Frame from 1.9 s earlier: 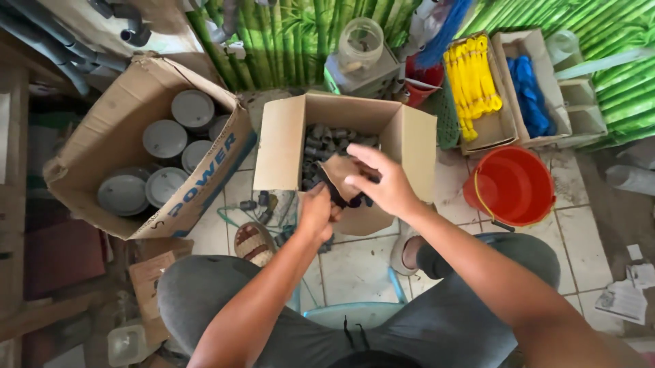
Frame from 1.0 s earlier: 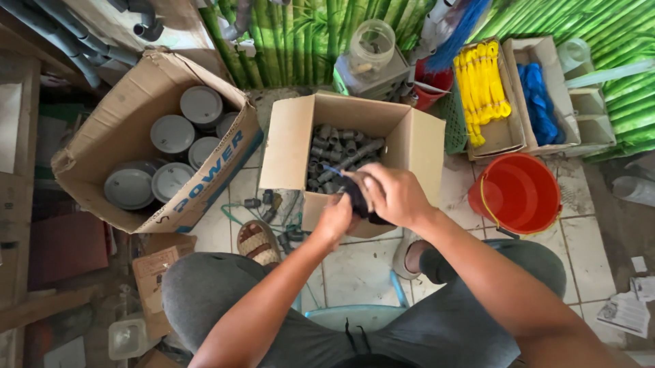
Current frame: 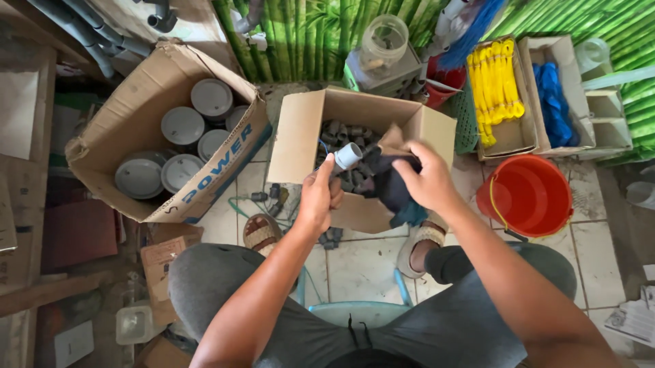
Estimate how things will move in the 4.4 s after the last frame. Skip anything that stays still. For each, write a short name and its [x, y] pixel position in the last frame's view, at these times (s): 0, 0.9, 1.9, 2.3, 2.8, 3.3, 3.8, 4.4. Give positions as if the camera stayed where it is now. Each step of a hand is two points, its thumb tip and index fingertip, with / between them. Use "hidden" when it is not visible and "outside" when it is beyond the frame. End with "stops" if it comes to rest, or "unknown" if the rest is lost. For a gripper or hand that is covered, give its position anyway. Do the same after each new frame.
dark patchwork rag: [397, 184] [382, 207] [388, 214] [387, 219] [392, 218] [385, 202] [380, 209] [382, 208]
gray PVC pipe fitting: [347, 156] [355, 176] [359, 176] [358, 173] [359, 172] [350, 174] [361, 167] [359, 183]
thin blue cord: [325, 149] [335, 159] [363, 155] [351, 148] [360, 150] [349, 152] [352, 157] [350, 163]
left hand: [331, 153]/[335, 176] [350, 180]/[352, 174] [351, 187]/[352, 178] [357, 186]/[353, 167] [358, 188]/[354, 164] [352, 183]/[355, 173] [359, 177]/[359, 180] [343, 176]/[352, 199]
right hand: [391, 161]/[397, 146] [370, 205]/[376, 203] [382, 194]/[380, 186] [381, 183]/[375, 178] [388, 176]/[382, 177] [373, 175]/[367, 172] [386, 165]/[378, 177] [369, 197]/[366, 175]

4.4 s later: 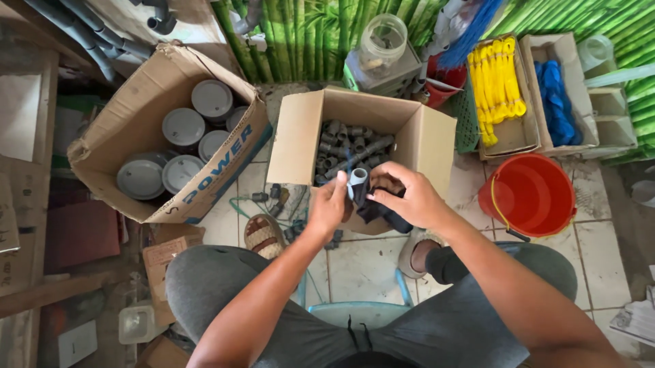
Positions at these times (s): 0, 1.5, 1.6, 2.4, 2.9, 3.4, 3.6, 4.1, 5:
dark patchwork rag: [381, 206] [371, 212] [374, 211] [380, 209] [373, 214] [405, 200] [388, 204] [400, 221] [418, 206]
gray PVC pipe fitting: [358, 181] hidden hidden [348, 186] [365, 187] [356, 170] [356, 175] [359, 181] [406, 169]
thin blue cord: [349, 162] [355, 160] [359, 158] hidden hidden [341, 153] [343, 158] [351, 163] [366, 179]
left hand: [342, 174]/[352, 198] [348, 186]/[355, 203] [357, 184]/[353, 199] [335, 171]/[344, 199] [348, 177]/[353, 209] [352, 178]/[348, 169] [353, 179]/[352, 174] [357, 198]/[354, 175] [350, 188]/[359, 194]
right hand: [368, 195]/[365, 173] [363, 184]/[356, 172] [376, 173]/[366, 170] [379, 161]/[366, 167] [365, 186]/[354, 173] [400, 157]/[400, 152] [377, 174]/[376, 167] [392, 180]/[387, 178] [424, 158]/[404, 164]

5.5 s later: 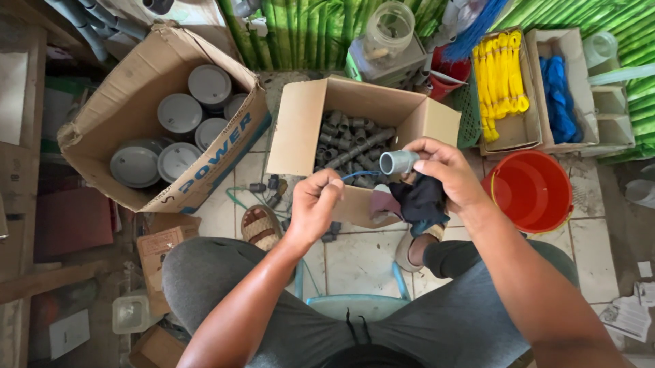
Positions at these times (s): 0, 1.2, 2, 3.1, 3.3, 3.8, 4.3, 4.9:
dark patchwork rag: [418, 200] [422, 189] [409, 201] [407, 184] [404, 182] [362, 166] [360, 164] [405, 177]
gray PVC pipe fitting: [398, 163] [398, 155] [374, 177] hidden hidden hidden hidden hidden
gray PVC pipe fitting: hidden hidden hidden hidden hidden hidden [344, 134] [362, 158]
thin blue cord: [358, 175] [366, 168] hidden [314, 129] [311, 137] [314, 144] [295, 137] [332, 147]
left hand: [339, 182]/[340, 199] [354, 183]/[356, 183] [360, 189]/[360, 174] [316, 158]/[332, 166] [311, 153]/[327, 161] [312, 155]/[319, 174] [302, 145]/[317, 154] [353, 161]/[353, 149]
right hand: [418, 167]/[406, 152] [411, 156]/[414, 136] [388, 177]/[395, 172] [396, 150]/[390, 133] [373, 149]/[365, 144] [332, 157]/[334, 154] [350, 139]/[345, 118] [426, 172]/[421, 115]

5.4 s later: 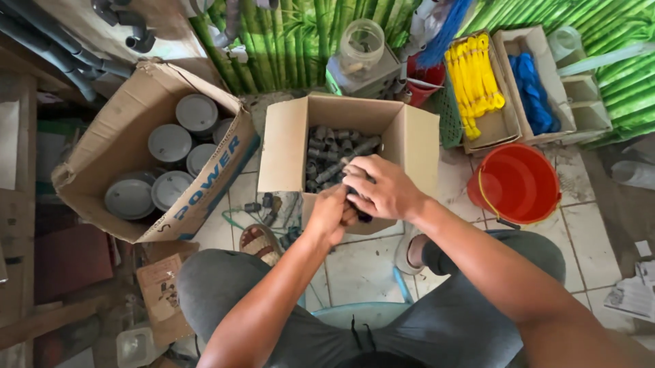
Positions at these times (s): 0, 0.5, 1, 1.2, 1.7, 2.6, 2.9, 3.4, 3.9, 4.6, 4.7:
dark patchwork rag: [362, 202] [363, 199] [354, 184] [371, 186] [358, 211] [349, 191] [402, 181] [395, 195] [403, 171] [390, 197] [394, 200]
gray PVC pipe fitting: [349, 172] [349, 175] [351, 171] [351, 169] [350, 173] [348, 178] [348, 180] [361, 189] [355, 177] stops
thin blue cord: [326, 161] [333, 160] [325, 169] [334, 157] [327, 149] [327, 162] [327, 166] [344, 165] [340, 158] [349, 161] [354, 162]
left hand: [346, 181]/[355, 190] [352, 178]/[350, 171] [344, 178]/[349, 180] [343, 174]/[346, 173] [342, 170]/[341, 161] [361, 172]/[357, 184] [347, 183]/[350, 193] [365, 199]/[356, 202] [357, 192]/[351, 170] stops
right hand: [349, 199]/[342, 180] [361, 157]/[357, 154] [354, 183]/[356, 161] [388, 138]/[377, 141] [353, 180]/[348, 157] [359, 179]/[348, 161] [392, 156]/[391, 144] [367, 195]/[359, 162] [396, 161]/[409, 143] [374, 190]/[368, 175] [377, 194]/[370, 179]

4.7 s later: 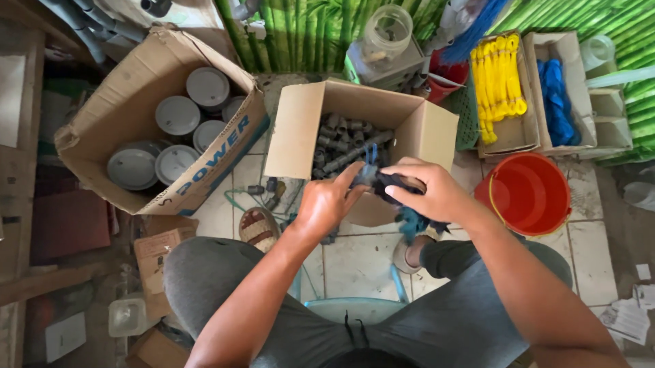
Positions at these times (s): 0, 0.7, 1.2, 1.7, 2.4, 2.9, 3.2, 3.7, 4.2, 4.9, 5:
dark patchwork rag: [407, 200] [407, 176] [404, 191] [403, 200] [410, 187] [403, 206] [399, 208] [392, 201] [400, 199] [381, 198] [380, 204]
gray PVC pipe fitting: [367, 175] [372, 170] [373, 176] [369, 179] [372, 181] [371, 186] [375, 185] [369, 179] [373, 193] [362, 174] [367, 187]
thin blue cord: [368, 155] [364, 149] [372, 155] [374, 159] [357, 169] [352, 161] [360, 166] [348, 154] [366, 171] [349, 164] [347, 163]
left hand: [365, 190]/[361, 165] [366, 185]/[357, 161] [369, 191]/[366, 167] [362, 194]/[362, 171] [371, 187]/[369, 185] [360, 177]/[355, 194] [363, 181]/[358, 198] [364, 181]/[365, 179] [371, 187]/[367, 195] [361, 171]/[359, 199] [347, 168]/[347, 200]
right hand: [390, 191]/[385, 175] [408, 151]/[408, 136] [390, 175]/[390, 164] [392, 189]/[391, 133] [388, 188]/[382, 150] [389, 185]/[387, 179] [390, 182]/[390, 168] [391, 177]/[383, 169] [388, 186]/[383, 168] [368, 193]/[362, 163] [371, 199]/[366, 171]

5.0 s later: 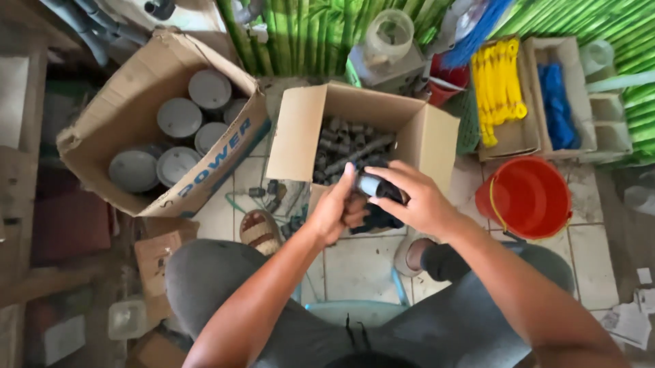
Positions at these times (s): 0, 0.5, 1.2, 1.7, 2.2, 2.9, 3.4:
dark patchwork rag: [383, 202] [392, 184] [387, 226] [379, 202] [387, 203] [409, 212] [421, 217]
gray PVC pipe fitting: [369, 185] [360, 170] [367, 178] [373, 175] [376, 177] [376, 172] [418, 147]
thin blue cord: [349, 161] [337, 156] [350, 154] [354, 158] [360, 161] [373, 196] [350, 148]
left hand: [349, 165]/[350, 198] [341, 157]/[364, 186] [365, 178]/[365, 168] [366, 178]/[366, 178] [369, 184]/[366, 177] [367, 188]/[367, 163] [349, 166]/[351, 174]
right hand: [374, 197]/[369, 169] [408, 162]/[419, 124] [387, 202]/[386, 144] [396, 192]/[411, 131] [400, 193]/[408, 131] [368, 192]/[368, 146] [427, 149]/[408, 122]

